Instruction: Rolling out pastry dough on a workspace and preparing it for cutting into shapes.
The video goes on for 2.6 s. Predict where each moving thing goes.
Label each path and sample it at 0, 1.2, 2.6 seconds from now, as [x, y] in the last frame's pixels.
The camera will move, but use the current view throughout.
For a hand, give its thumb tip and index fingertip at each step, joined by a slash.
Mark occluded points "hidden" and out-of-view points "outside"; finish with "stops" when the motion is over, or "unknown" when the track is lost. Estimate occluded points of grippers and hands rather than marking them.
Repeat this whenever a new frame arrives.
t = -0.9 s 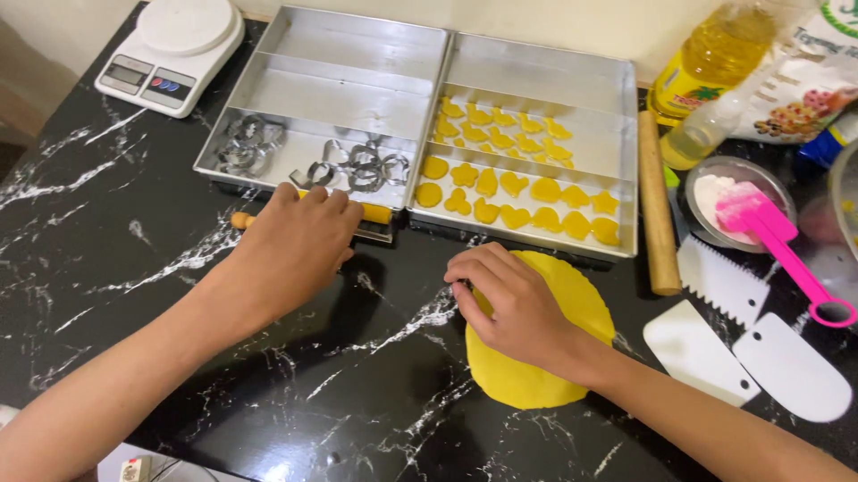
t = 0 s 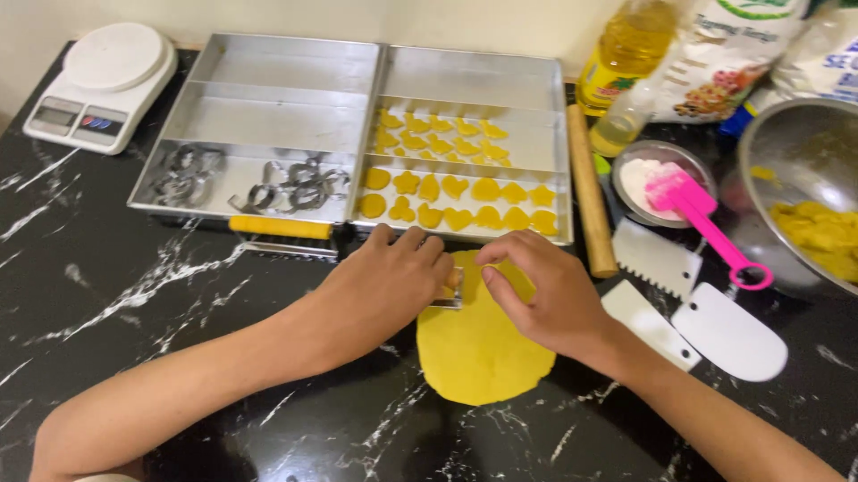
small metal pastry roller with wooden handle: [442, 285] [514, 281] [488, 300]
left hand: [411, 289]/[427, 269] [489, 283]/[479, 265] [474, 233]/[459, 222]
right hand: [488, 274]/[487, 260] [527, 289]/[532, 267] [504, 294]/[513, 297]

